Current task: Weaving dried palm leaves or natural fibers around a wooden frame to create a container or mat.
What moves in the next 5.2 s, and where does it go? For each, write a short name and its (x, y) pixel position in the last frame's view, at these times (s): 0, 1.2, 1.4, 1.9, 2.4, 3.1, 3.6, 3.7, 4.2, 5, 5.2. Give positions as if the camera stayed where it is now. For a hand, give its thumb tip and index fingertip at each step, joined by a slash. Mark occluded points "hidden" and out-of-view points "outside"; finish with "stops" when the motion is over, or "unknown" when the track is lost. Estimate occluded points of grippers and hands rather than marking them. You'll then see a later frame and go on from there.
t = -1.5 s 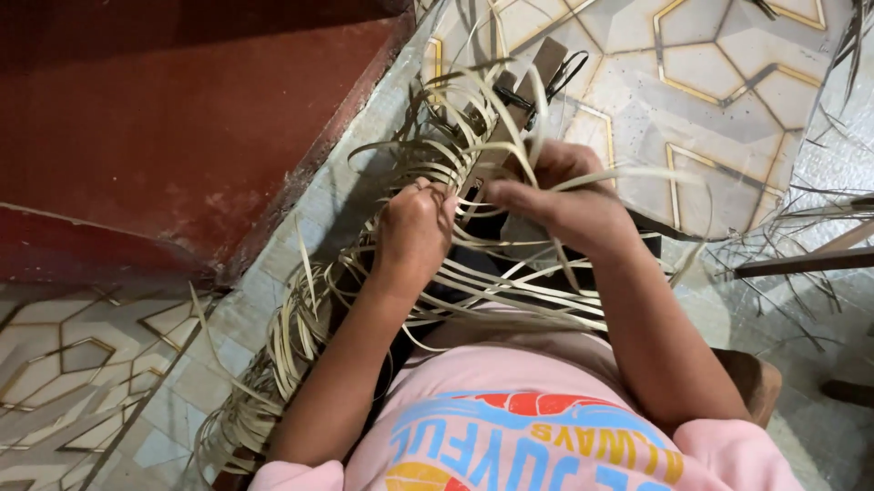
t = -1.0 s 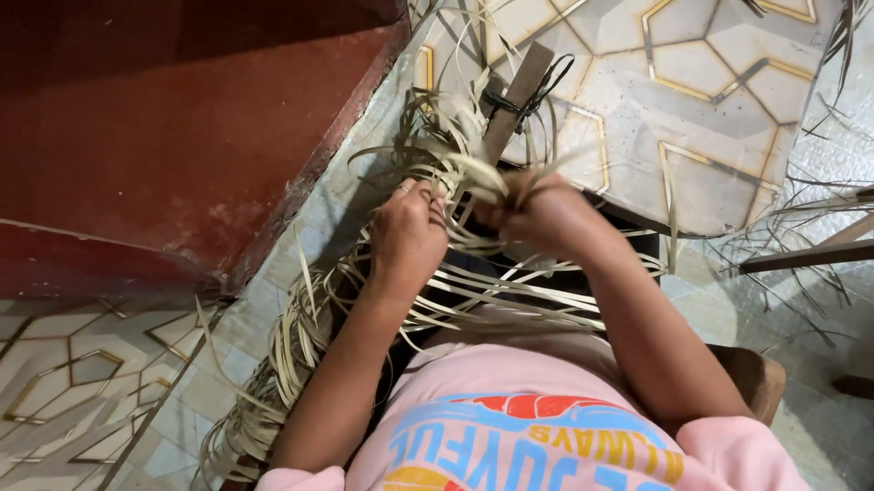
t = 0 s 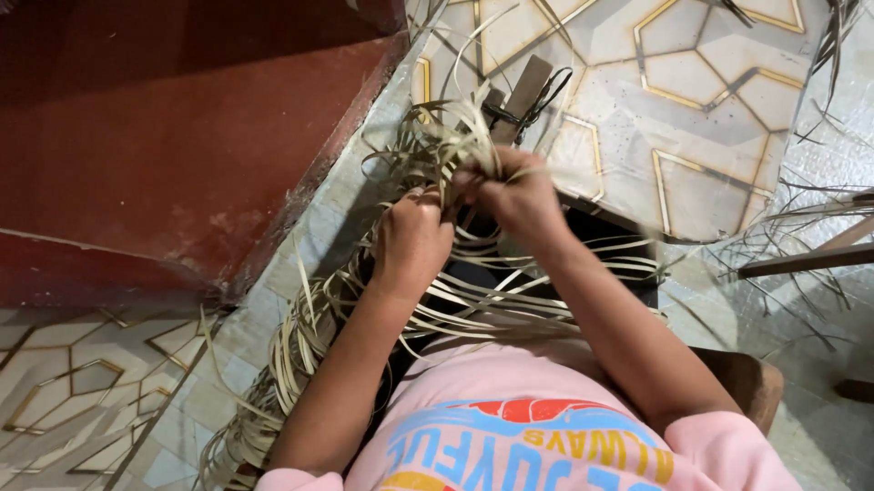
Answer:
bunch of dried palm leaf strips: (453, 184) (460, 193) (454, 207) (431, 226) (426, 231) (428, 236) (436, 214) (436, 214) (432, 210) (428, 219) (421, 220)
left hand: (442, 218)/(437, 219) (441, 202)/(448, 209) (433, 133)/(431, 150) (373, 140)/(362, 150) (428, 245)/(425, 235) (423, 255)/(419, 254) (416, 204)/(425, 191) (417, 203)/(425, 193) (414, 214)/(428, 208) (380, 212)/(396, 209) (235, 241)/(197, 229)
right hand: (462, 186)/(458, 178) (505, 220)/(497, 238) (521, 229)/(521, 228) (514, 210)/(507, 192) (437, 226)/(405, 169) (431, 226)/(416, 198) (458, 197)/(449, 185) (452, 198)/(443, 186) (442, 203)/(447, 196) (449, 216)/(444, 204) (454, 214)/(444, 205)

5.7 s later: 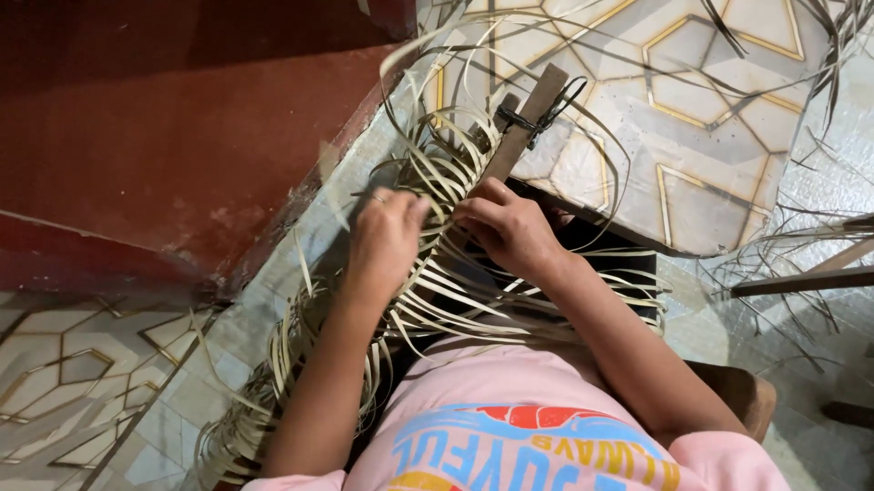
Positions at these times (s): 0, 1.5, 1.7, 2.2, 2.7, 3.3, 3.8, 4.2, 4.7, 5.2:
left hand: (428, 206)/(417, 206) (440, 233)/(427, 227) (443, 233)/(436, 225) (426, 228)/(434, 230) (444, 231)/(447, 227) (450, 226)/(434, 245) (443, 229)/(441, 227) (442, 227)/(442, 217) (439, 225)/(433, 222) (441, 226)/(442, 229)
right hand: (461, 217)/(453, 213) (452, 218)/(442, 214) (451, 220)/(440, 215) (444, 205)/(450, 201) (472, 282)/(477, 269) (456, 192)/(457, 196) (462, 234)/(472, 234) (458, 231)/(455, 226) (460, 239)/(456, 237) (454, 219)/(451, 219)

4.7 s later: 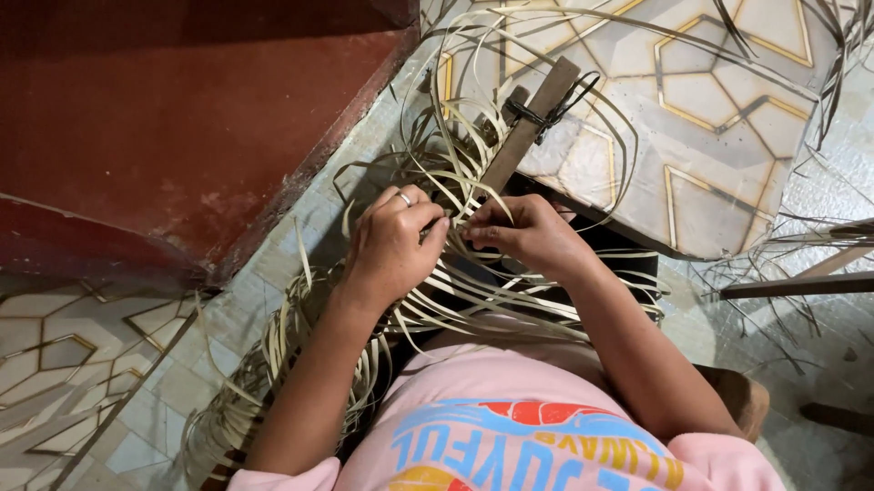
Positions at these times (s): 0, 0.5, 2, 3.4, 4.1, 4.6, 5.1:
bunch of dried palm leaf strips: (456, 218) (458, 207) (467, 206) (472, 199) (471, 190) (472, 193) (487, 195)
left hand: (446, 221)/(440, 218) (449, 223)/(449, 226) (460, 207)/(452, 211) (466, 196)/(455, 201) (468, 200)/(467, 180) (473, 196)/(466, 199) (483, 197)/(472, 199)
right hand: (467, 236)/(463, 234) (463, 216)/(459, 215) (476, 240)/(483, 231) (493, 234)/(495, 233) (491, 194)/(500, 185) (527, 175)/(537, 175) (575, 210)/(595, 133)

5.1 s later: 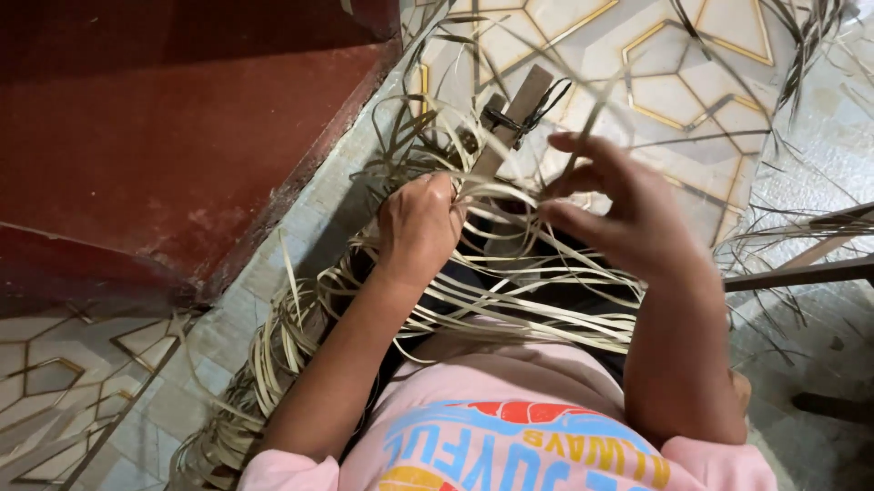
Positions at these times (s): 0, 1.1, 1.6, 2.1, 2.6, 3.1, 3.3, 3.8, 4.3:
bunch of dried palm leaf strips: (462, 198) (444, 207) (452, 202) (444, 227) (451, 185) (432, 205) (439, 221) (427, 221) (424, 224)
left hand: (461, 200)/(450, 203) (312, 5)/(306, 15) (424, 96)/(432, 93) (532, 122)/(529, 148) (475, 206)/(505, 202) (482, 296)/(493, 259) (473, 290)/(477, 288) (420, 230)/(420, 223) (418, 234)/(411, 241)
right hand: (542, 208)/(558, 134) (595, 171)/(709, 86) (554, 200)/(553, 157) unknown

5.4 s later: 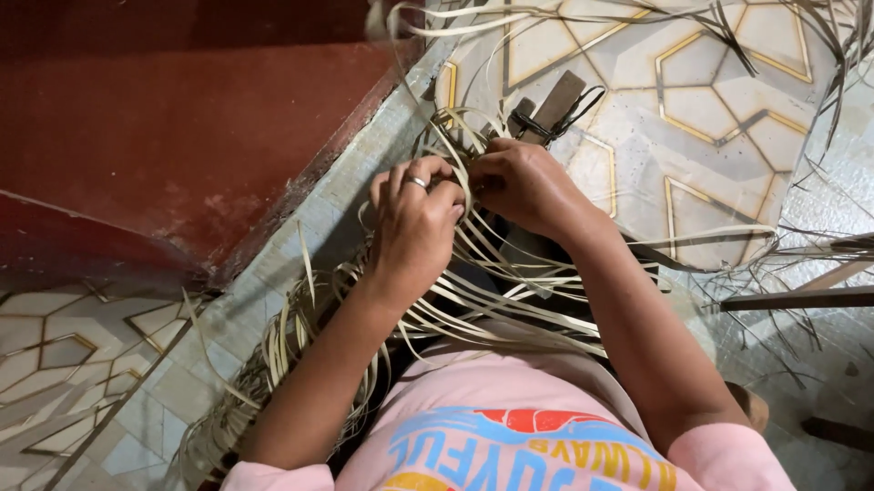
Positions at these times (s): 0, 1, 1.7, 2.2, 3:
left hand: (458, 208)/(457, 201) (262, 259)/(250, 239) (454, 222)/(451, 214) (429, 216)/(442, 219) (460, 213)/(459, 208)
right hand: (478, 195)/(472, 187) (477, 205)/(472, 199) (463, 210)/(458, 206) (485, 225)/(496, 214) (471, 239)/(469, 235)

